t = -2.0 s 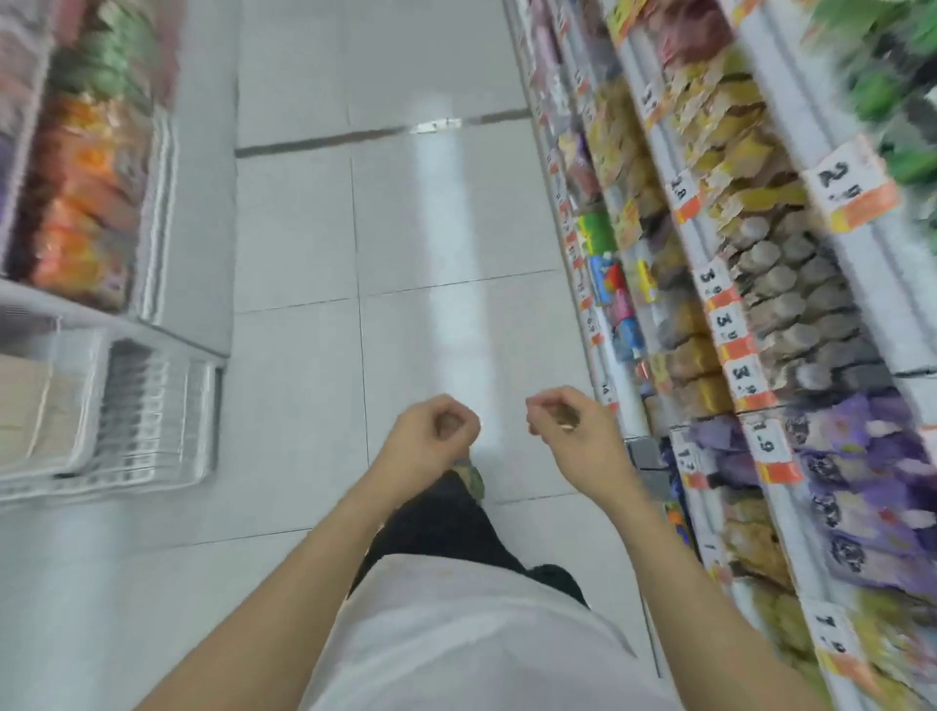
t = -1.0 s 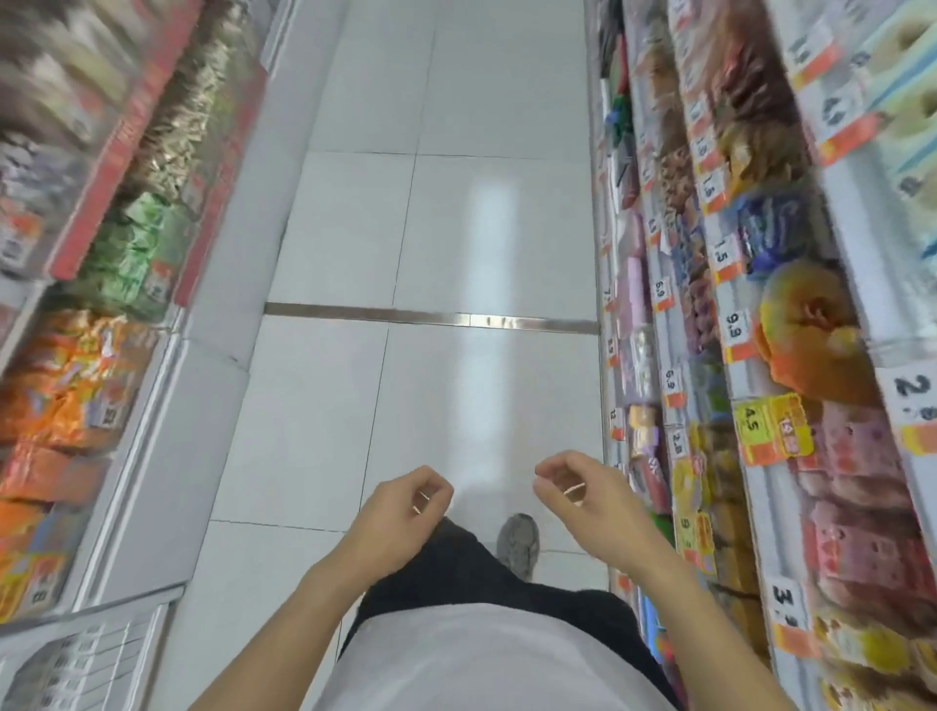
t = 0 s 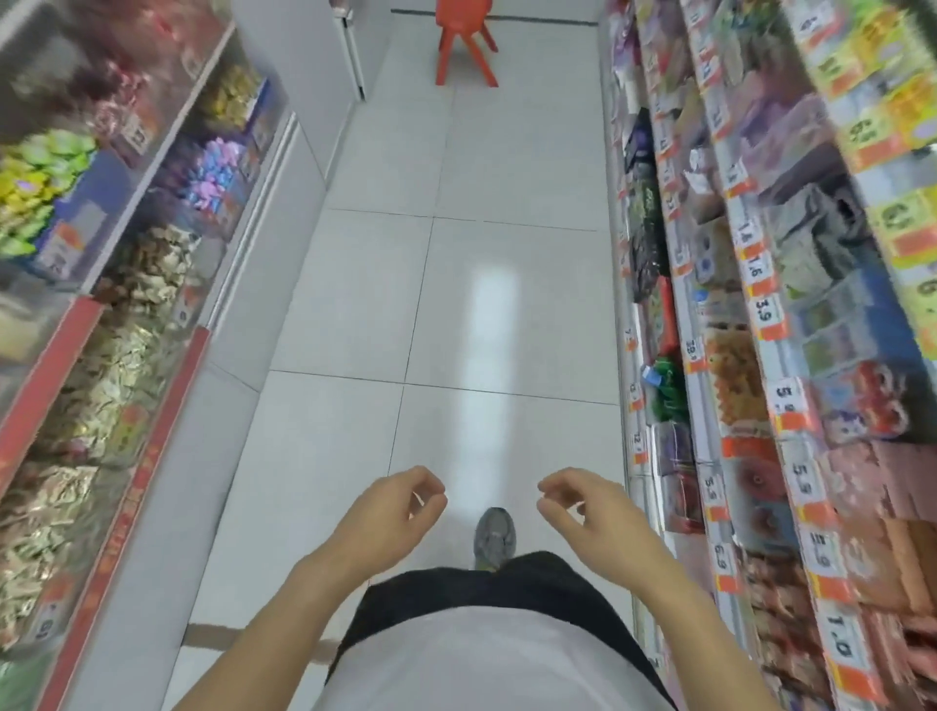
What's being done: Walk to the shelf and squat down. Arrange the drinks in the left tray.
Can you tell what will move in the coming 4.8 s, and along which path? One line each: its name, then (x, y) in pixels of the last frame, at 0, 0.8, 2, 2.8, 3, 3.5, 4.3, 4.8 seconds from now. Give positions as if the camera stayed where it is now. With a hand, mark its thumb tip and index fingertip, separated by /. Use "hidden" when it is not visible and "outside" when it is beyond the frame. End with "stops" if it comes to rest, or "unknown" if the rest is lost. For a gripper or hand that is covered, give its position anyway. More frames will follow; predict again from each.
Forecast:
left hand: (442, 496)/(446, 499) (400, 45)/(403, 54) outside outside outside outside outside outside
right hand: (542, 502)/(537, 493) (460, 43)/(460, 49) outside outside outside outside outside outside

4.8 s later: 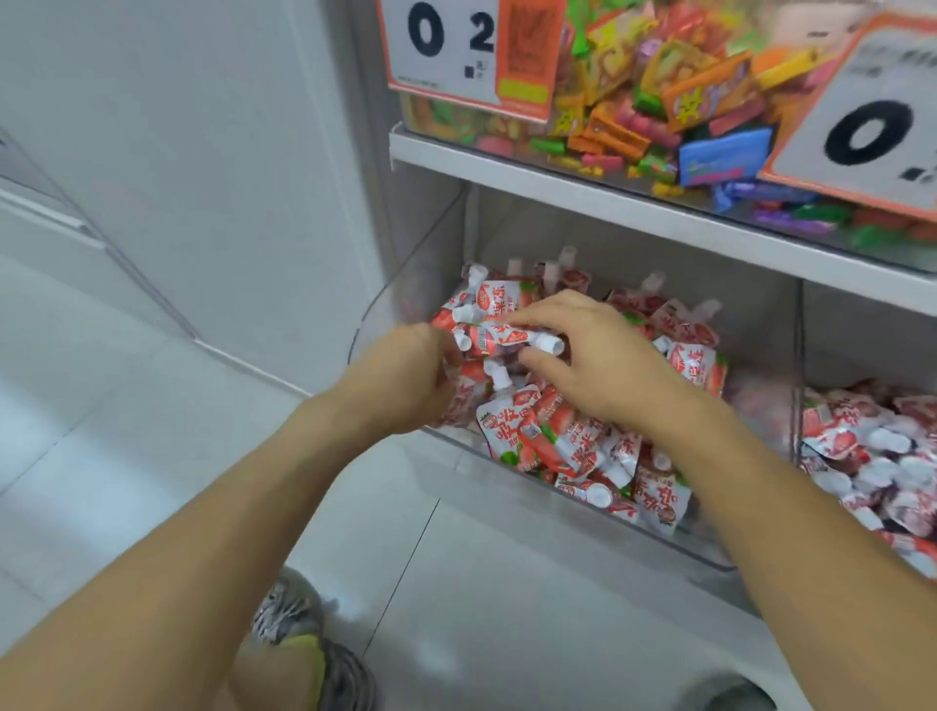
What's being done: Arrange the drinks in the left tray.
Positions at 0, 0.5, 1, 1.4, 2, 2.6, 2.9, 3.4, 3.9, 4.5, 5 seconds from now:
red and white jelly drink pouch: (495, 337) (471, 319) (419, 381) (431, 390) (429, 399) (432, 395) (427, 388) stops
red and white jelly drink pouch: hidden hidden (439, 314) (438, 332) (427, 350) (434, 371) (445, 370) (439, 368) (434, 367) (434, 367) hidden
red and white jelly drink pouch: hidden hidden hidden hidden hidden (441, 298) (441, 298) (441, 301) (370, 278) (354, 280) (456, 290)
red and white jelly drink pouch: hidden hidden (474, 275) (474, 275) (474, 275) (474, 275) (474, 275) (464, 277) (445, 283) (413, 330) hidden
left hand: (450, 374)/(459, 365) (437, 413)/(452, 394) (423, 409)/(424, 341) (444, 401)/(451, 359) (431, 404)/(441, 375) (431, 403)/(435, 357) (459, 398)/(464, 312) (474, 354)/(456, 289) (392, 312)/(367, 264) (375, 310)/(347, 258) (460, 307)/(461, 266)
right hand: (521, 349)/(506, 315) (482, 273)/(508, 289) (425, 375)/(433, 370) (463, 351)/(449, 311) (410, 311)/(442, 318) (428, 367)/(427, 376) (455, 350)/(442, 348) (468, 286)/(491, 271) (460, 317)/(458, 258) (426, 345)/(468, 333) (441, 357)/(431, 315)

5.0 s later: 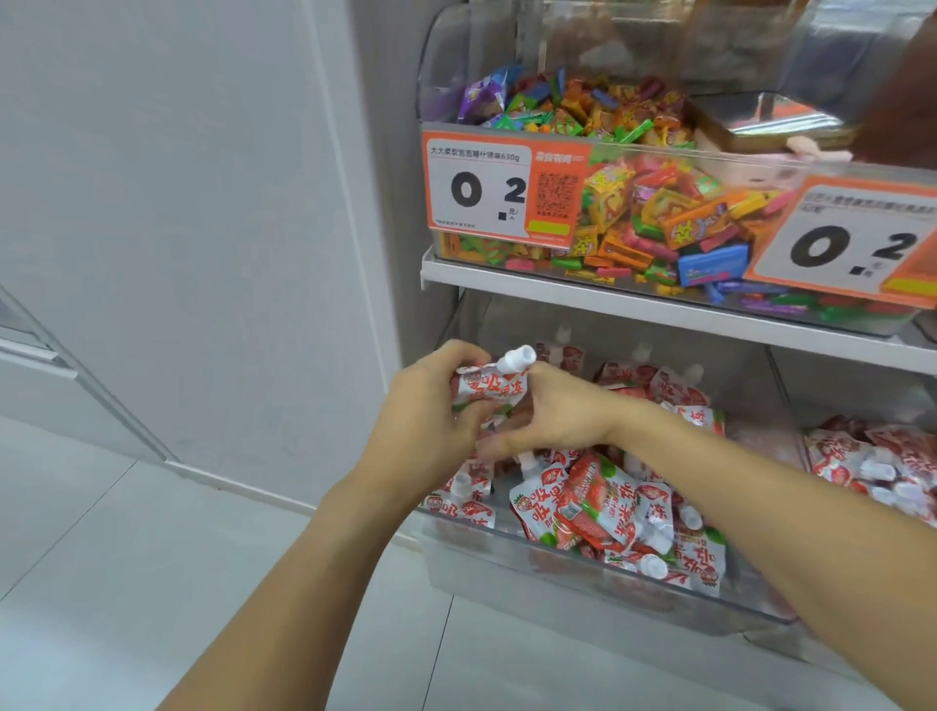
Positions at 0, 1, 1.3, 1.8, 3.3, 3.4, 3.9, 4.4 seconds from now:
red and white jelly drink pouch: (488, 386) (491, 403) (500, 415) (500, 404) (480, 438) hidden hidden hidden
red and white jelly drink pouch: hidden (497, 368) (494, 375) (498, 354) (482, 400) (490, 399) (496, 399) (497, 396)
left hand: (496, 401)/(494, 364) (500, 406)/(504, 366) (519, 437)/(509, 398) (512, 423)/(511, 410) (494, 436)/(484, 380) (505, 414)/(489, 359) (510, 413)/(497, 354) (509, 411)/(488, 351)
right hand: (480, 450)/(461, 410) (529, 420)/(500, 403) (504, 402)/(483, 353) (500, 384)/(508, 342) (495, 396)/(482, 389) (519, 404)/(489, 387) (539, 397)/(525, 375) (524, 359)/(530, 361)

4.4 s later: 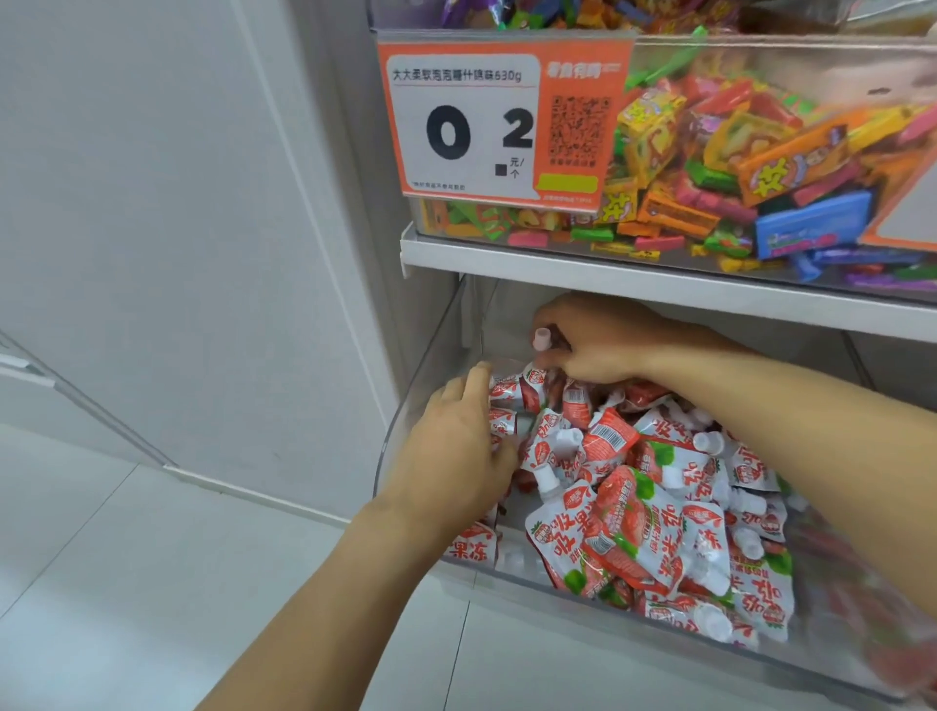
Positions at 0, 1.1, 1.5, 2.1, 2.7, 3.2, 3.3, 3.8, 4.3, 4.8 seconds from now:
red and white jelly drink pouch: (523, 388) (506, 379) (508, 369) stops
red and white jelly drink pouch: (577, 402) (572, 379) (547, 333) (520, 337) (496, 340) (513, 344) stops
red and white jelly drink pouch: (565, 538) (565, 538) (565, 538) (565, 538) (565, 538) (565, 538) (565, 538) (573, 508) (602, 456) (537, 382)
red and white jelly drink pouch: (635, 531) (635, 531) (635, 531) (635, 531) (635, 531) (635, 531) (635, 531) (632, 517) (732, 465) hidden
left hand: (521, 419)/(494, 347) (526, 421)/(500, 338) (523, 423)/(497, 337) (523, 423)/(495, 334) (525, 424)/(493, 338) (530, 430)/(496, 343) (532, 428)/(500, 345) (594, 559)/(581, 474) (625, 477)/(624, 357) (539, 383)/(533, 350)
right hand: (538, 354)/(544, 355) (582, 407)/(531, 368) (558, 310)/(580, 333) (571, 339)/(542, 302) (510, 332)/(512, 333) (530, 349)/(519, 330) (570, 370)/(549, 339) (624, 578)/(593, 439) (736, 535)/(710, 413) (619, 489)/(620, 377)

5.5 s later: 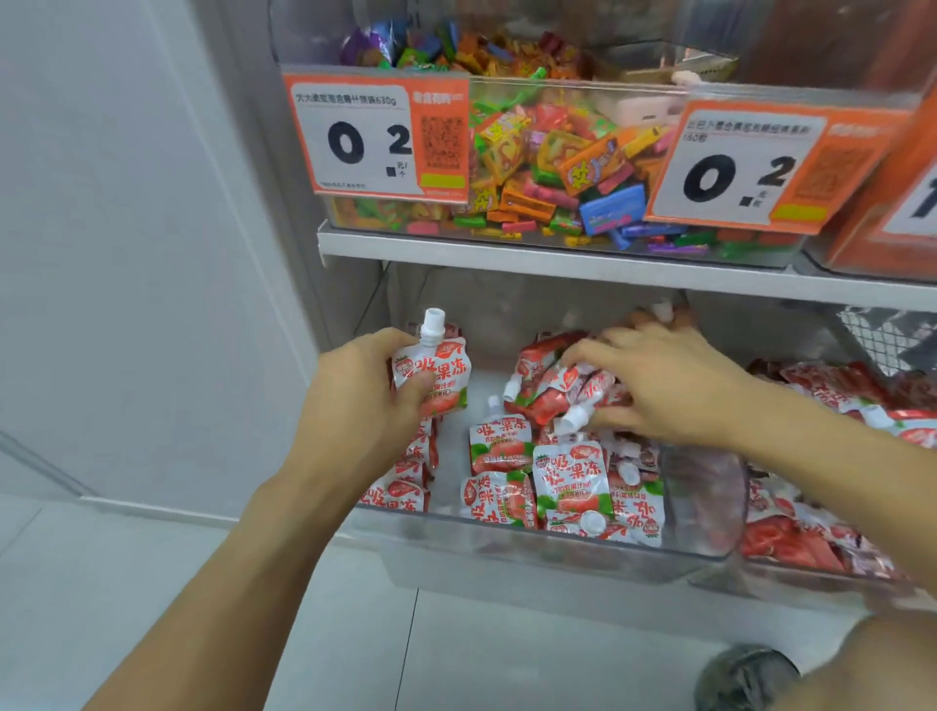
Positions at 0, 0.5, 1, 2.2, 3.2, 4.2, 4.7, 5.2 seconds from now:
red and white jelly drink pouch: (433, 374) (451, 397) (418, 399) (491, 473) (512, 489) stops
red and white jelly drink pouch: (498, 498) (498, 498) (495, 504) (506, 517) stops
left hand: (431, 365)/(426, 343) (455, 388)/(445, 386) (421, 389)/(415, 375) (482, 464)/(487, 454) (501, 463)/(478, 469) (435, 453)/(467, 460) (508, 450)/(506, 448) (518, 442)/(500, 377)
right hand: (572, 420)/(557, 350) (492, 477)/(493, 459) (476, 528)/(455, 482) (525, 482)/(492, 401) (512, 452)/(503, 429) (492, 439)/(483, 398) (485, 425)/(483, 402) (507, 433)/(482, 415)

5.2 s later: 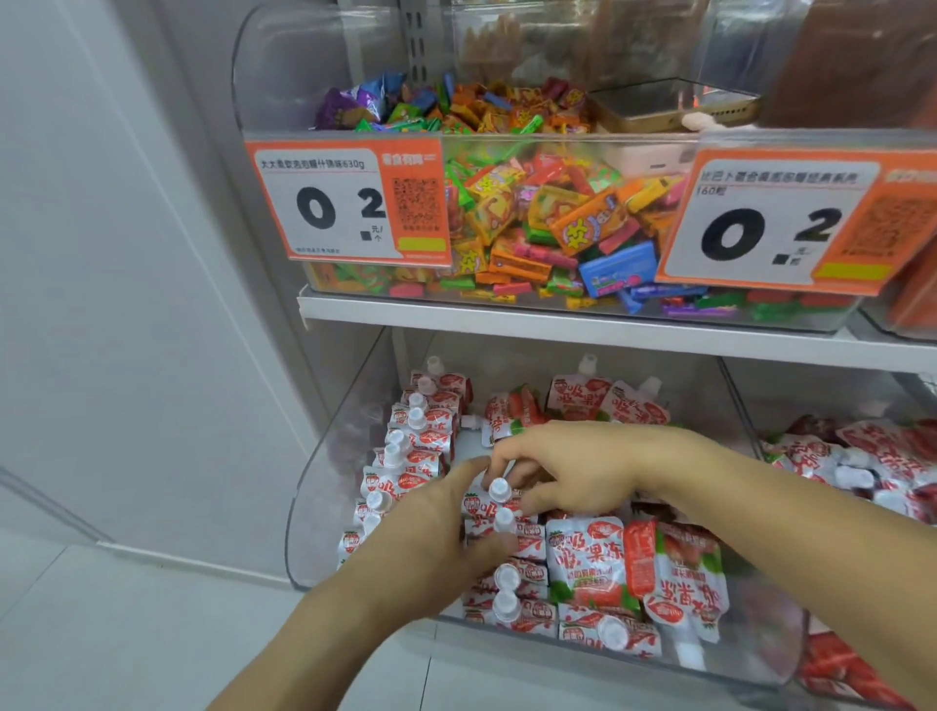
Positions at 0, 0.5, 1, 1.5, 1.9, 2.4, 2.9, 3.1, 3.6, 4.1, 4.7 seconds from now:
red and white jelly drink pouch: (608, 632) (608, 632) (617, 617) (555, 424) (500, 475) stops
red and white jelly drink pouch: (512, 413) (512, 413) (512, 413) (512, 413) (512, 413) (502, 422) (499, 428) (501, 426) (488, 430) (488, 450) (508, 453)
left hand: (522, 522)/(502, 443) (521, 518)/(508, 481) (520, 522)/(510, 495) (522, 525)/(511, 499) (522, 528)/(481, 474) (537, 516)/(506, 451) (533, 519)/(512, 458) (535, 521)/(514, 457) (524, 516)/(496, 451) (527, 521)/(477, 425) (535, 509)/(514, 430)
right hand: (512, 505)/(485, 483) (609, 673)/(577, 610) (596, 562)/(607, 570) (566, 390)/(560, 392) (494, 459)/(494, 458) (497, 413)/(483, 389) (503, 448)/(503, 405) (509, 459)/(518, 413) (495, 440)/(491, 408) (514, 453)/(487, 433) (572, 466)/(559, 418)

